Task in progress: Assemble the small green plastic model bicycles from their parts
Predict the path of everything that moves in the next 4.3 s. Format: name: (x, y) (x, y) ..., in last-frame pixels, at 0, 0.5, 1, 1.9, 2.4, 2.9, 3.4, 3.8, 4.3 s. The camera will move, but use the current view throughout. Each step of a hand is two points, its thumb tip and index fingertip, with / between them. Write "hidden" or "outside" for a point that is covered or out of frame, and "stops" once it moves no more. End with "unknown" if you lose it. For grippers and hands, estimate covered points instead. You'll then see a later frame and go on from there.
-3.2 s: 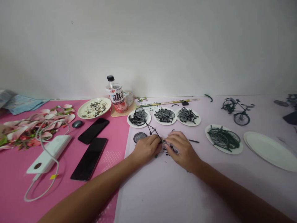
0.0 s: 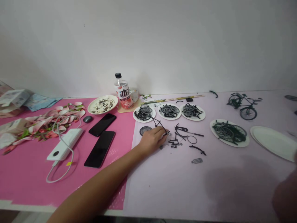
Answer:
left hand: (167, 136)/(168, 133) (166, 135)/(168, 130) (164, 133)/(165, 129) (164, 132)/(166, 128) stops

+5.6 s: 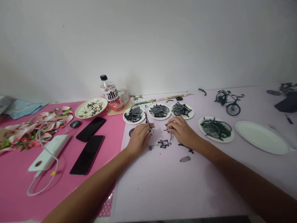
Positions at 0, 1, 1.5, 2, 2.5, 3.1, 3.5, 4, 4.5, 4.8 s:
left hand: (151, 132)/(154, 127) (148, 132)/(154, 126) (148, 132)/(154, 126) (149, 132)/(154, 125) (149, 132)/(154, 125) (149, 132)/(154, 126) (148, 132)/(154, 126) (148, 132)/(154, 125) (148, 132)/(154, 125) (144, 128)/(148, 122)
right hand: (169, 128)/(167, 132) (170, 125)/(169, 126) (171, 126)/(168, 129) (169, 129)/(165, 131) (155, 159)/(148, 154) (162, 149)/(151, 150) (166, 138)/(159, 138) (161, 150)/(158, 142) (162, 144)/(158, 138) (162, 142)/(159, 138)

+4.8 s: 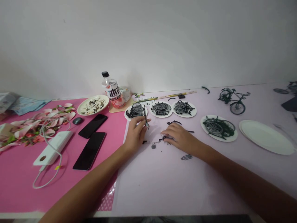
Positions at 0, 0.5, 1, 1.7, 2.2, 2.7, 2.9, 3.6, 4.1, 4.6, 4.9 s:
model bicycle frame: (146, 118) (138, 119) (142, 120) (145, 119) (145, 118) (146, 117) (146, 116) (163, 124) (161, 125) stops
spoked model bicycle wheel: (135, 130) (139, 130) (142, 132) (146, 134) (146, 132) (141, 129) stops
small model bicycle saddle: (145, 142) (145, 142) (145, 142) (145, 142) (145, 142) (150, 148) (153, 145) hidden hidden hidden hidden
left hand: (145, 126)/(149, 120) (138, 120)/(140, 116) (142, 123)/(144, 119) (146, 124)/(148, 121) (146, 124)/(149, 120) (146, 125)/(149, 123) (146, 126)/(149, 121) (156, 137)/(162, 132) (155, 138)/(161, 134) (155, 137)/(159, 135) (156, 138)/(158, 137)
right hand: (163, 139)/(160, 136) (165, 137)/(161, 137) (154, 174)/(146, 152) (153, 164)/(148, 150) (150, 167)/(144, 150) (152, 161)/(148, 153) (155, 152)/(153, 151) (168, 128)/(169, 126) (168, 129)/(169, 128) (167, 131)/(167, 131) (167, 130)/(166, 129)

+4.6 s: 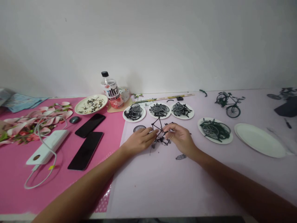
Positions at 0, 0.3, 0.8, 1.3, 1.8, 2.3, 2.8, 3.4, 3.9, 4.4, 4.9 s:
model bicycle frame: (158, 126) (158, 126) (158, 126) (158, 127) (159, 129) (159, 128) (161, 127) (162, 125) (162, 124) (176, 117) (177, 118)
spoked model bicycle wheel: (139, 129) (139, 129) (139, 129) (139, 129) (139, 129) (139, 129) (139, 129) (139, 129) (139, 129) (144, 132) (145, 133)
left hand: (153, 138)/(157, 137) (154, 139)/(156, 138) (154, 139)/(157, 138) (155, 141)/(157, 140) (156, 141)/(157, 141) (155, 141)/(157, 141) (156, 141)/(157, 141) (155, 141)/(163, 137) (156, 141)/(165, 132) (147, 133)/(150, 129) (146, 137)/(149, 129)
right hand: (165, 132)/(165, 132) (164, 131)/(163, 131) (164, 132)/(163, 131) (164, 134)/(164, 134) (165, 134)/(166, 133) (167, 135)/(159, 135) (167, 131)/(164, 135) (171, 125)/(163, 127) (171, 123)/(161, 124) (184, 111)/(173, 116) (186, 109)/(175, 116)

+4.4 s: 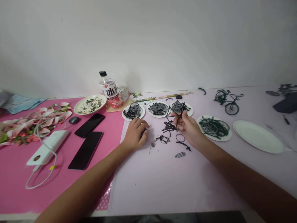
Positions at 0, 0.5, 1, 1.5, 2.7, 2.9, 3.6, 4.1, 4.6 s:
model bicycle frame: (174, 116) (176, 117) (176, 116) (178, 116) (167, 139) (163, 135) (149, 123) stops
spoked model bicycle wheel: (143, 131) (144, 132) (140, 127) (138, 128) (134, 129) stops
left hand: (146, 131)/(149, 128) (146, 136)/(149, 128) (143, 126)/(146, 123) (143, 127)/(144, 127) (159, 137)/(160, 132) (156, 130)/(155, 133) (143, 124)/(141, 123) (150, 131)/(149, 129) (158, 138)/(158, 140)
right hand: (183, 109)/(172, 115) (184, 108)/(174, 114) (184, 108)/(175, 114) (188, 106)/(178, 113) (167, 126)/(164, 134) (173, 119)/(166, 130) (166, 131)/(166, 125) (165, 129)/(164, 122) (161, 137)/(159, 134)

